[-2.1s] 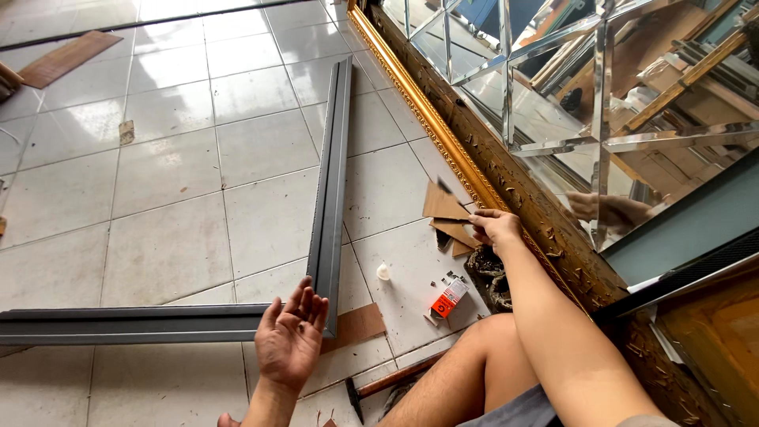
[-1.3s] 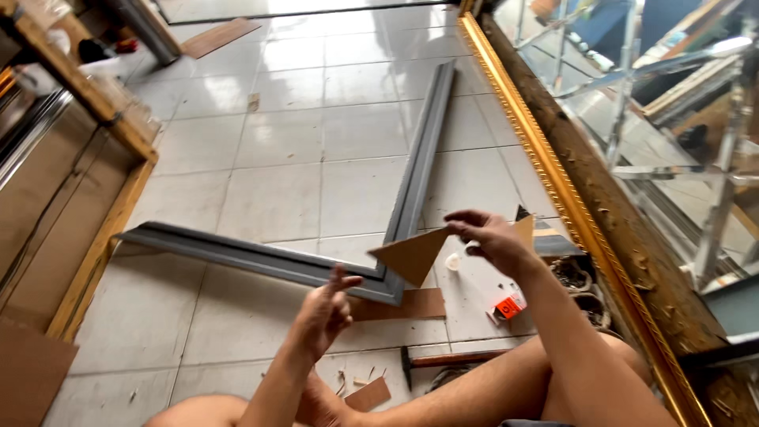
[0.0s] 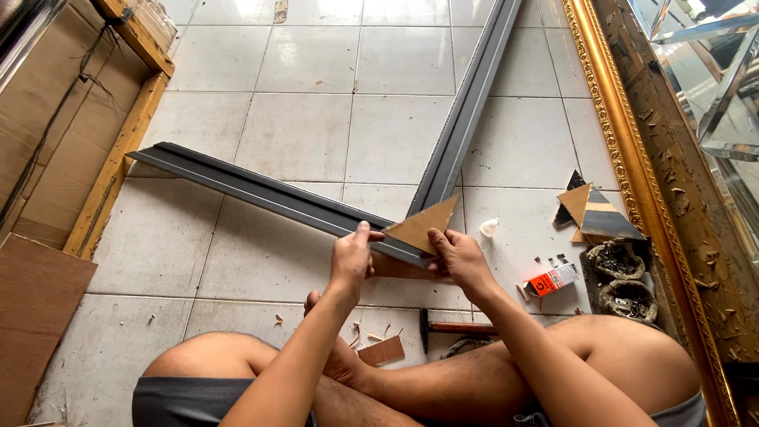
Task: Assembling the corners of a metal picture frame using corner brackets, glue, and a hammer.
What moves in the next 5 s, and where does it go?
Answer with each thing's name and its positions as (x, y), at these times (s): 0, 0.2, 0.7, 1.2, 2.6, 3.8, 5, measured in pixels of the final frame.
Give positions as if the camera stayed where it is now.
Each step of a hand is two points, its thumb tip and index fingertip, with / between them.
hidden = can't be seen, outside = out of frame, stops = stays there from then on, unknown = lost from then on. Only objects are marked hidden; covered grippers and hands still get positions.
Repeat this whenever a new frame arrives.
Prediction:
small white glue bottle: (487, 228) (487, 228) (487, 228) (487, 228) hidden (461, 230) (458, 225)
left hand: (363, 220)/(383, 237) (364, 229)/(374, 237) (405, 251)/(392, 229) (395, 253)/(395, 232) (395, 239)/(395, 222) (412, 259)/(417, 235) (413, 258)/(418, 233)
right hand: (428, 230)/(426, 244) (429, 236)/(427, 248) (423, 249)/(421, 257) (423, 246)/(435, 255) (462, 201)/(488, 188) (453, 234)/(462, 239) (450, 226)/(459, 233)

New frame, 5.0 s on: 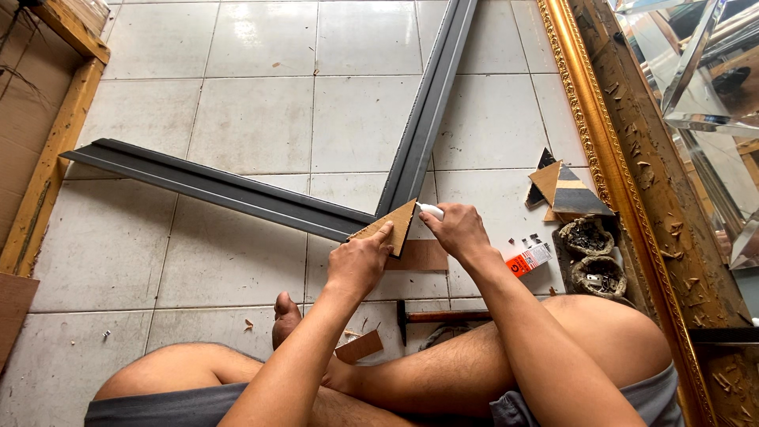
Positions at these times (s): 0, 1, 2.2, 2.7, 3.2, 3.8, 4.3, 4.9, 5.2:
small white glue bottle: (432, 211) (427, 222) (416, 240) (415, 250) (440, 201) (427, 202) (434, 201) (427, 236) (436, 221)
left hand: (387, 249)/(390, 223) (386, 249)/(390, 223) (386, 249)/(391, 225) (386, 249)/(391, 224) (387, 247)/(391, 225) (387, 247)/(392, 224) (387, 247)/(392, 226) (389, 246)/(395, 225) (376, 237)/(386, 217)
right hand: (423, 213)/(433, 220) (419, 224)/(429, 231) (415, 245)/(424, 251) (414, 253)/(424, 258) (431, 205)/(428, 204) (418, 203)/(418, 208) (426, 201)/(421, 211) (416, 239)/(416, 247) (426, 223)/(430, 219)

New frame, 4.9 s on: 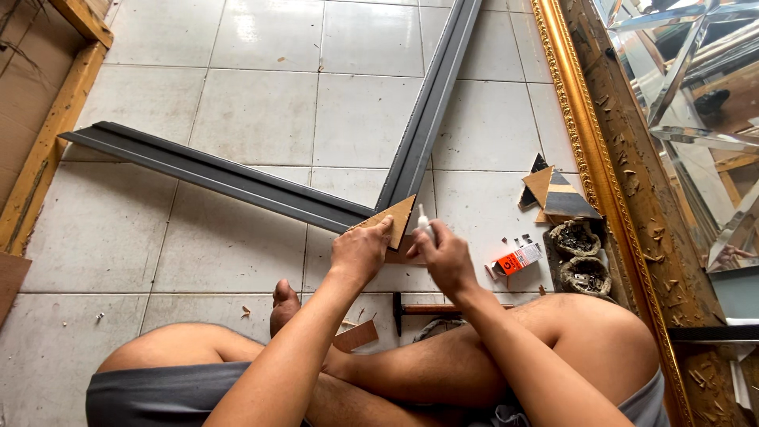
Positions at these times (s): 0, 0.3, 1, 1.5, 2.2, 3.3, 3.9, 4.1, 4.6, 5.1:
small white glue bottle: (425, 227) (434, 213) (373, 249) (363, 248) (361, 246) (381, 254) (389, 256) (393, 257) (436, 191) (434, 193)
left hand: (386, 237)/(392, 218) (375, 227)/(385, 208) (369, 216)/(353, 211) (372, 226)/(354, 203) (369, 227)/(352, 203) (372, 228)/(354, 202) (372, 228)/(356, 201) (372, 229)/(355, 202) (350, 228)/(342, 241) (326, 246)/(325, 238)
right hand: (414, 229)/(413, 238) (425, 214)/(427, 212) (367, 256)/(383, 253) (362, 256)/(373, 250) (355, 248)/(366, 250) (375, 256)/(388, 267) (382, 260)/(397, 272) (388, 261)/(400, 273) (427, 193)/(427, 194) (425, 198)/(432, 192)

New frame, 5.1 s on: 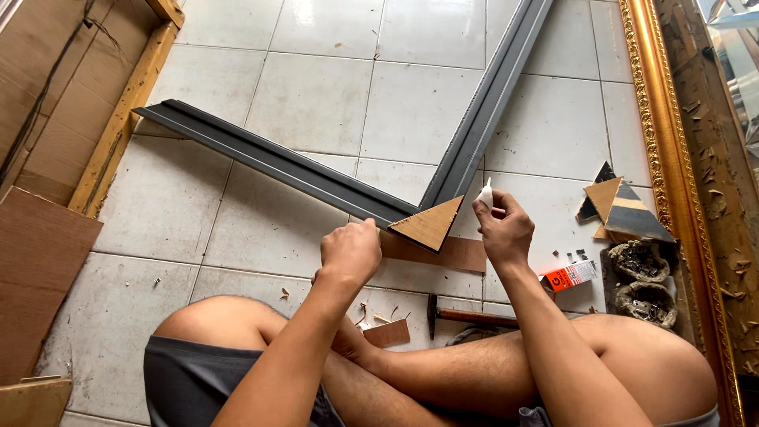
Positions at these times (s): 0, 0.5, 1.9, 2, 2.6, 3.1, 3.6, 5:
small white glue bottle: (486, 197) (498, 215) (494, 218) (494, 218) (494, 218) (494, 218) (494, 218) (479, 176)
left hand: (368, 240)/(367, 232) (420, 289)/(418, 291) (389, 243)/(410, 227) (387, 241)/(409, 225) (387, 243)/(408, 230) (384, 237)/(405, 226) (383, 238)/(405, 227) (397, 242)/(404, 216)
right hand: (476, 201)/(484, 195) (493, 220)/(504, 209) (430, 251)/(419, 249) (428, 249)/(421, 250) (409, 249)/(412, 246) (415, 250)/(421, 252) (414, 252)/(418, 252) (472, 181)/(479, 169)

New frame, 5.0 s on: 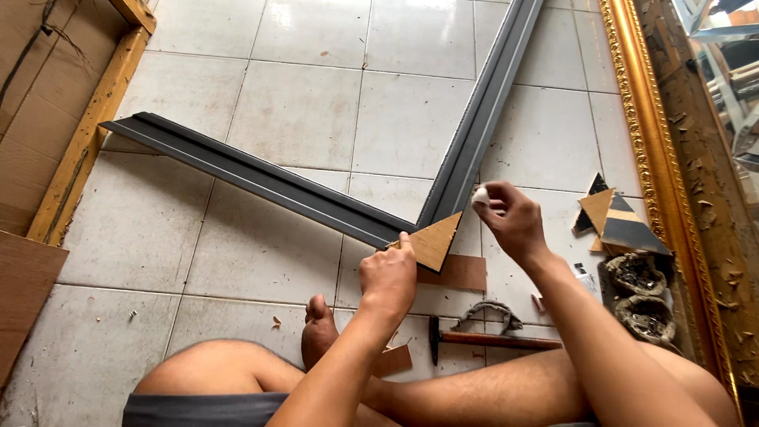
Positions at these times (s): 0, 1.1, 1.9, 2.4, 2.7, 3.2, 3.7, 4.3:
triangular plywood corner bracket: (433, 242) (429, 240) (431, 238) (431, 238) (430, 238) (430, 240) (429, 245) (406, 249)
small white glue bottle: (482, 197) (421, 210) (432, 198) (434, 203) (432, 203) (500, 219) (498, 229) (498, 229)
twisted gray rag: (489, 310) (489, 310) (489, 310) (489, 310) (489, 310) (489, 310) (474, 314) (430, 252)
left hand: (396, 266)/(402, 238) (416, 277)/(421, 248) (414, 287)/(422, 249) (415, 280)/(422, 249) (413, 280)/(421, 249) (415, 273)/(423, 248) (405, 282)/(419, 249) (405, 278)/(416, 256)
right hand: (474, 202)/(480, 189) (425, 209)/(416, 214) (442, 199)/(432, 201) (441, 203)/(432, 209) (438, 204)/(428, 208) (492, 229)/(499, 214) (473, 316)/(464, 318) (420, 235)/(412, 241)

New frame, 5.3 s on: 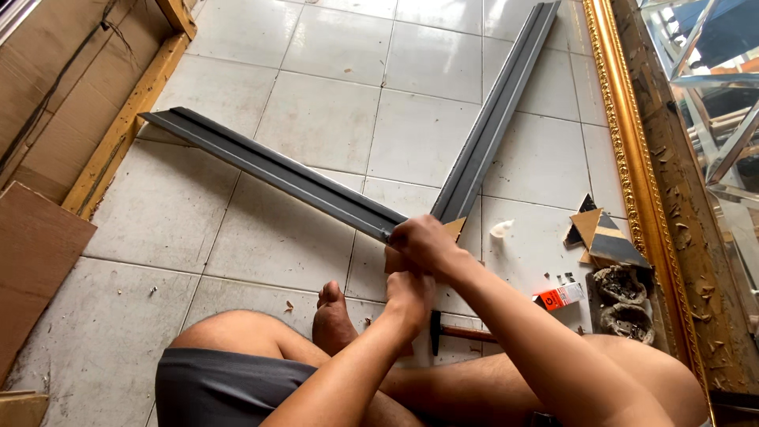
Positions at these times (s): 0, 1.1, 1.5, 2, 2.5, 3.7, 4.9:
triangular plywood corner bracket: (453, 229) (437, 242) (438, 241) (438, 240) (440, 244) (460, 228) hidden
dark gray L-shaped frame section: (453, 205) (453, 205) (453, 205) (453, 205) (457, 207) (480, 190) (523, 119)
twisted gray rag: hidden (457, 201) (466, 279) (461, 298) (450, 331) stops
left hand: (414, 299)/(418, 286) (412, 299)/(426, 246) (417, 293)/(427, 245) (417, 290)/(428, 243) (365, 231)/(366, 234) (410, 216)/(404, 233) (392, 183)/(402, 189)
right hand: (394, 244)/(388, 242) (465, 208)/(461, 199) (457, 264)/(453, 256) (446, 267)/(440, 261) (452, 278)/(455, 287) (479, 223)/(512, 211) (494, 189)/(514, 147)

